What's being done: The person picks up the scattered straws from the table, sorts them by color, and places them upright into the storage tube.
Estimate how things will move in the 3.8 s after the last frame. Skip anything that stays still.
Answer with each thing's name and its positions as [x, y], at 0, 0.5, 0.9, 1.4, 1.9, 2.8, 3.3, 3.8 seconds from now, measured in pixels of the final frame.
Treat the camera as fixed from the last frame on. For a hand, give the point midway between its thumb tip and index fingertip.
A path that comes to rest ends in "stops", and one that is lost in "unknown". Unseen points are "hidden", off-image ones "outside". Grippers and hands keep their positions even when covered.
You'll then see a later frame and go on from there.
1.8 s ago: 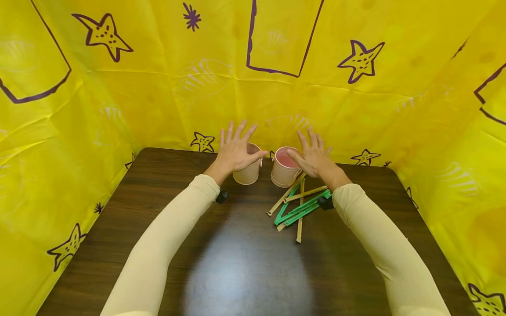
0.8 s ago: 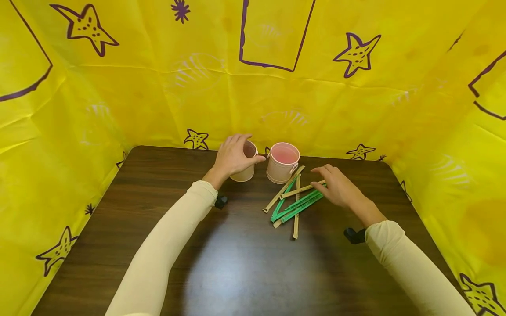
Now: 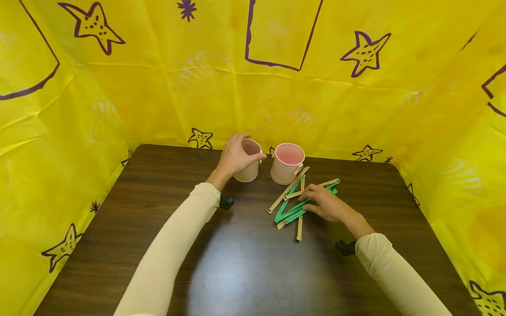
green wrapped straw: [308, 201] [309, 202] [312, 203] [316, 181] [315, 146] [270, 135] [263, 140] [264, 146]
right hand: [299, 206] [300, 208] [301, 208] [306, 181] [322, 132] [276, 123] [266, 131] [281, 140]

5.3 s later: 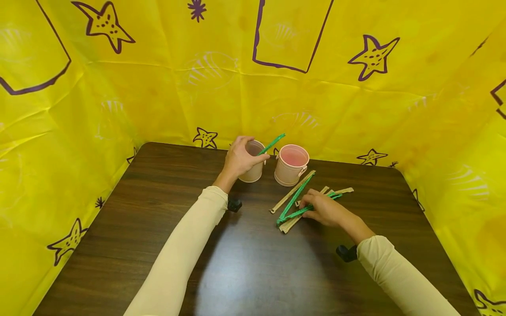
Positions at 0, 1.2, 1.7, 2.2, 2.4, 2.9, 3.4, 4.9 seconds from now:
green wrapped straw: [315, 206] [320, 153] [307, 118] [274, 134] [271, 137] [268, 146] stops
right hand: [300, 214] [318, 148] [311, 110] [273, 129] [269, 134] [278, 135] [300, 161] [289, 214]

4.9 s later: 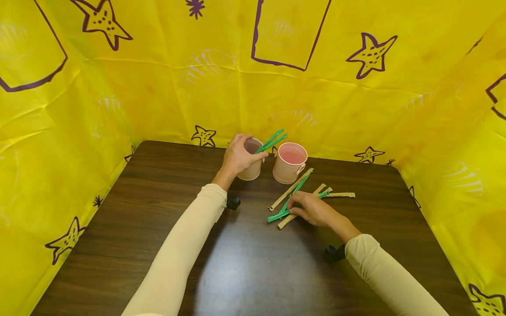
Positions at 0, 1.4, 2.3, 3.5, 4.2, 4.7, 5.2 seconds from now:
green wrapped straw: [299, 206] [294, 125] [269, 143] stops
green wrapped straw: [294, 194] [294, 194] [294, 194] [293, 194] [299, 197] [297, 185] [301, 157]
right hand: [287, 212] [296, 121] [277, 131] [289, 202] [284, 205] [283, 185] [297, 147]

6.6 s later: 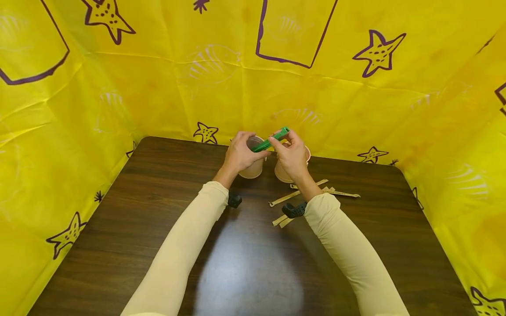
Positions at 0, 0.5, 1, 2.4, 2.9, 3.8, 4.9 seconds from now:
green wrapped straw: [270, 140] [272, 151] stops
brown paper-wrapped straw: [301, 205] [301, 205] [301, 205] [303, 206] [303, 205] [306, 205] [367, 142]
left hand: [260, 142] [260, 143] [267, 141] [306, 145] [305, 148] stops
right hand: [268, 135] [289, 140] [300, 192] [293, 215] [293, 215] [296, 213] [370, 135]

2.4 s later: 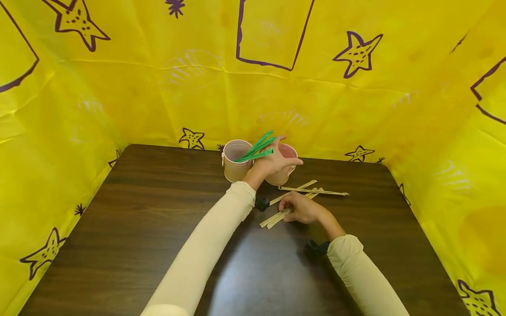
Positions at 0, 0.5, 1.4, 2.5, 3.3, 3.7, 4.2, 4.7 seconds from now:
brown paper-wrapped straw: [290, 209] [290, 208] [293, 207] [349, 143] [311, 144] [309, 146] [305, 156] [304, 156]
right hand: [281, 219] [282, 218] [283, 216] [353, 136] [308, 142] [304, 145] [310, 146] [303, 181]

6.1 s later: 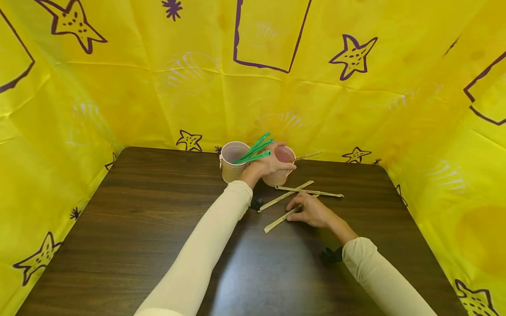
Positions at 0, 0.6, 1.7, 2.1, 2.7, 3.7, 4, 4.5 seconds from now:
brown paper-wrapped straw: [293, 212] [304, 213] [343, 149] [325, 143] [308, 149] [301, 155] stops
right hand: [286, 217] [294, 218] [343, 145] [323, 138] [302, 149] [314, 169] [307, 190] [299, 202]

